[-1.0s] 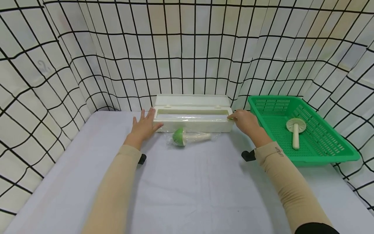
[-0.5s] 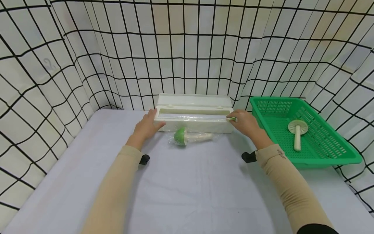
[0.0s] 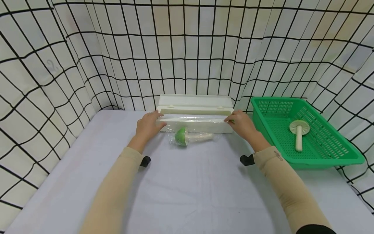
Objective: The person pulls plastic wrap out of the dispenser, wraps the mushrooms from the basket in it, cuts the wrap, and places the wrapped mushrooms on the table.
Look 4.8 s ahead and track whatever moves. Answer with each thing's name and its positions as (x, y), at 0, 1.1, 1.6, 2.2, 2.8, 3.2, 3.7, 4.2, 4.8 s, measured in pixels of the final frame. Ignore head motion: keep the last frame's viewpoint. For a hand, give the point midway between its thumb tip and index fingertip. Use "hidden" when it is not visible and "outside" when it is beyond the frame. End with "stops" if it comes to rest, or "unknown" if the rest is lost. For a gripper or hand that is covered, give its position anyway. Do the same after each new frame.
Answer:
clear plastic wrap sheet: (196, 130) (197, 137) (196, 138) (196, 136) (195, 135) (194, 134) (194, 135) (194, 141) (195, 142)
left hand: (158, 119) (160, 130) (162, 137) (169, 138) stops
right hand: (219, 122) (220, 147) (218, 147) (213, 144) (207, 136) (204, 137) (205, 140) (204, 143) (206, 143)

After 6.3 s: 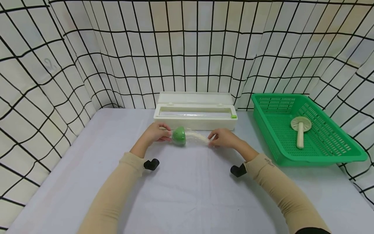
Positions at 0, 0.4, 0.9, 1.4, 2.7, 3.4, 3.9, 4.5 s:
left hand: (164, 133) (164, 133) (164, 128) (168, 123) (165, 127) (163, 129) (162, 129) (167, 130)

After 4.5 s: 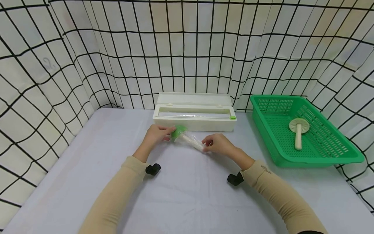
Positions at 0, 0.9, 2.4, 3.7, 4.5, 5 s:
green-capped toy mushroom: (186, 138) (185, 140) (185, 142) (180, 142) (152, 139) (129, 129)
clear plastic wrap sheet: (188, 140) (188, 141) (186, 144) (181, 145) (153, 142) (131, 133)
left hand: (166, 130) (167, 130) (170, 144) (169, 140) (144, 135) (123, 126)
right hand: (196, 147) (192, 152) (189, 152) (217, 115) stops

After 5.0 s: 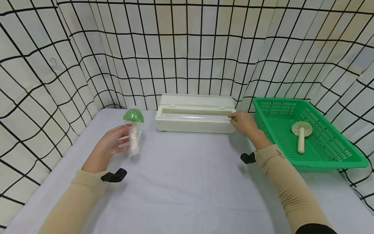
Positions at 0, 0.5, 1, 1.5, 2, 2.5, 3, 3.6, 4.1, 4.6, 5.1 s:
green-capped toy mushroom: (134, 129) (118, 125) (117, 125) (122, 126) (122, 126) (123, 127) (127, 125) stops
clear plastic wrap sheet: (134, 133) (119, 130) (116, 130) (120, 129) stops
left hand: (126, 126) (111, 123) (109, 124) (111, 126) (110, 126) (112, 123) (128, 110) (162, 113) (164, 115) (161, 111) (160, 109)
right hand: (222, 118) (221, 119) (222, 118) (222, 115) (222, 113) (222, 113) (222, 113) (224, 112) stops

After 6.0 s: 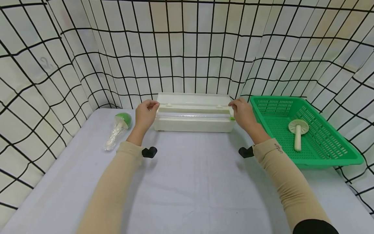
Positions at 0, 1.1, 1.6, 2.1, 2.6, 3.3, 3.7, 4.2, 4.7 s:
left hand: (152, 104) (150, 102) (148, 103) (147, 104) (146, 104) (144, 103) (144, 103) (142, 106) (140, 105)
right hand: (224, 106) (225, 104) (226, 104) (227, 104) (229, 102) (231, 103) (232, 102) (234, 104) (235, 104)

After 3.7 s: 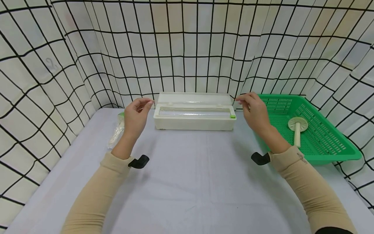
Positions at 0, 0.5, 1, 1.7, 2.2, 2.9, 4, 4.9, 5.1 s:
clear plastic wrap sheet: (195, 108) (195, 109) (195, 108) (196, 110) (195, 111) (195, 113) (196, 117) (196, 130) (196, 133)
left hand: (145, 102) (144, 104) (142, 104) (141, 105) (139, 108) (138, 109) (136, 117) (137, 136) (138, 142)
right hand: (232, 101) (233, 102) (235, 102) (238, 104) (239, 105) (241, 109) (245, 117) (245, 142) (244, 148)

